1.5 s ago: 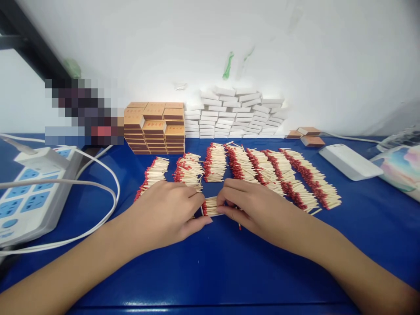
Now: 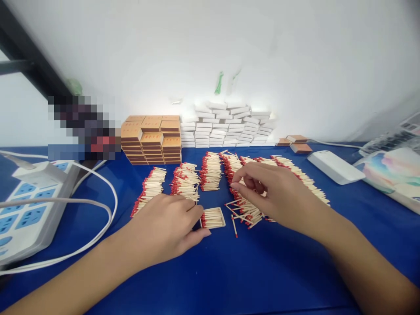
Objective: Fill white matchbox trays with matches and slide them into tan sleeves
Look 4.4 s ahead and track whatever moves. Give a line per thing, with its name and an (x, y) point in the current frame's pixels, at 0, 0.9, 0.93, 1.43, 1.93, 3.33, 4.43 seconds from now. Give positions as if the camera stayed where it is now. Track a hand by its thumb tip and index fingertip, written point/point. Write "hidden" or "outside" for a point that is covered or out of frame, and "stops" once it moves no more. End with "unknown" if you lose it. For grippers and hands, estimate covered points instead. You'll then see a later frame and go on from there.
white tray full of matches: (213, 218) (213, 215) (213, 215) (215, 216) (212, 212) (205, 179) hidden
tan matchbox sleeve: (152, 138) (152, 138) (152, 138) (150, 138) (153, 138) (225, 171) (215, 193)
left hand: (205, 229)/(195, 219) (204, 225)/(198, 217) (204, 225)/(197, 218) (205, 227)/(197, 218) (204, 221)/(194, 215) (201, 191)/(194, 177) (215, 210)/(210, 181)
right hand: (237, 186)/(236, 190) (278, 136)/(279, 140) (270, 136)/(270, 140) (160, 133)/(169, 143) (158, 140)/(164, 142) (240, 164)/(235, 182) (230, 178)/(205, 178)

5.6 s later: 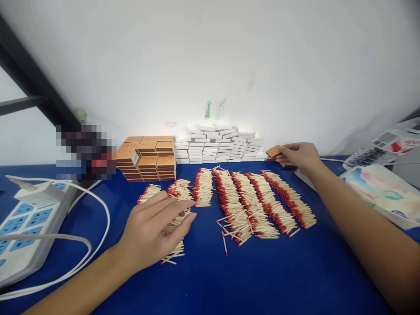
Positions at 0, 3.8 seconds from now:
left hand: (190, 214)/(197, 205) (201, 242)/(202, 224)

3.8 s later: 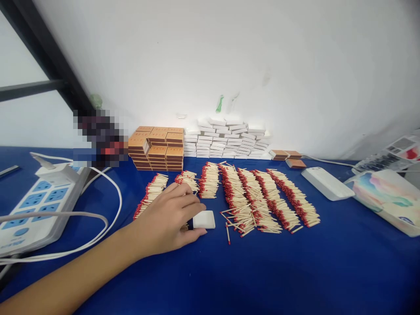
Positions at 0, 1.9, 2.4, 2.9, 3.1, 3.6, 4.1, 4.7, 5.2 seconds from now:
white matchbox tray: (203, 220) (205, 220) (205, 219) (200, 206) (198, 196) (205, 210) (209, 220) (210, 224) (212, 226)
left hand: (205, 228)/(207, 212) (204, 228)/(202, 215) (203, 228)/(202, 214) (199, 214)/(200, 200) (197, 204)/(196, 191) (207, 221)/(202, 206) (210, 232)/(203, 217) (212, 235)/(207, 219) (213, 235)/(209, 220)

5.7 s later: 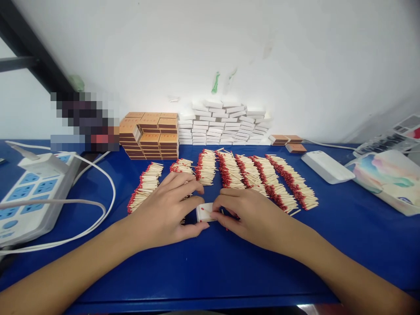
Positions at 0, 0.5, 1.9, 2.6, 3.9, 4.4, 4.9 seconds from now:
white matchbox tray: (207, 213) (209, 212) (201, 195) (202, 196) (204, 200) (206, 204) (204, 196)
pair of red-tipped matches: (208, 218) (210, 219) (203, 201) (204, 202) (205, 206) hidden hidden
small bunch of red-tipped matches: hidden hidden hidden hidden (213, 200) (207, 208) (205, 200)
left hand: (208, 220)/(205, 207) (208, 223)/(203, 207) (200, 204)/(197, 192) (200, 204)/(197, 191) (204, 207)/(198, 195) (209, 213)/(202, 198) (204, 204)/(197, 191)
right hand: (215, 212)/(216, 216) (228, 205)/(221, 211) (226, 217)/(231, 223) (226, 195)/(226, 200) (220, 200)/(222, 201) (215, 202)/(217, 204) (223, 201)/(226, 206)

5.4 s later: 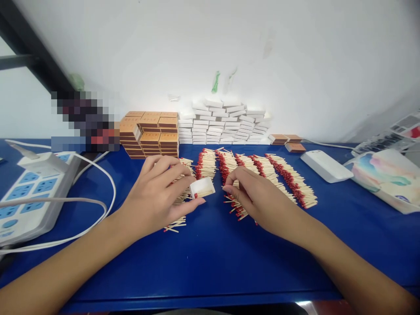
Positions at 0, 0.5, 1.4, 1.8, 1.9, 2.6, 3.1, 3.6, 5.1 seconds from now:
white matchbox tray: (202, 187) (197, 176) (200, 177) (199, 177) (197, 177) (208, 193) (193, 167) (196, 170) (196, 176)
few red-tipped matches: hidden hidden hidden (177, 233) (186, 230) (208, 193) hidden hidden hidden
left hand: (201, 196)/(196, 183) (195, 185)/(192, 171) (197, 187)/(194, 174) (196, 187)/(192, 173) (195, 186)/(191, 172) (206, 206)/(201, 188) (193, 180)/(188, 165) (193, 181)/(190, 167) (195, 184)/(191, 170)
right hand: (229, 186)/(232, 194) (210, 208)/(204, 213) (180, 231)/(181, 233) (188, 228)/(190, 230) (196, 223)/(199, 226) (219, 191)/(218, 192) (218, 187)/(213, 186) (214, 187)/(207, 188) (211, 191)/(209, 189)

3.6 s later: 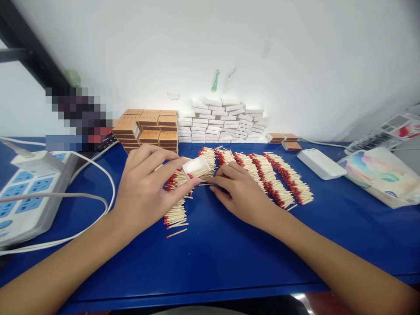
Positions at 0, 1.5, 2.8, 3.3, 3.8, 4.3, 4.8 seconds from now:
white matchbox tray: (196, 168) (196, 174) (201, 179) (194, 172) (196, 173) (198, 180) (203, 182)
red-tipped match: hidden hidden hidden (206, 187) (204, 188) (212, 180) (204, 183)
left hand: (193, 178)/(191, 165) (194, 182)/(191, 168) (199, 189)/(194, 174) (192, 180)/(189, 165) (196, 182)/(191, 166) (197, 188)/(192, 174) (201, 189)/(199, 175)
right hand: (213, 185)/(207, 186) (211, 189)/(208, 187) (214, 177)/(211, 179) (211, 187)/(206, 184) (207, 187)/(208, 187) (217, 176)/(218, 179) (214, 176)/(213, 179)

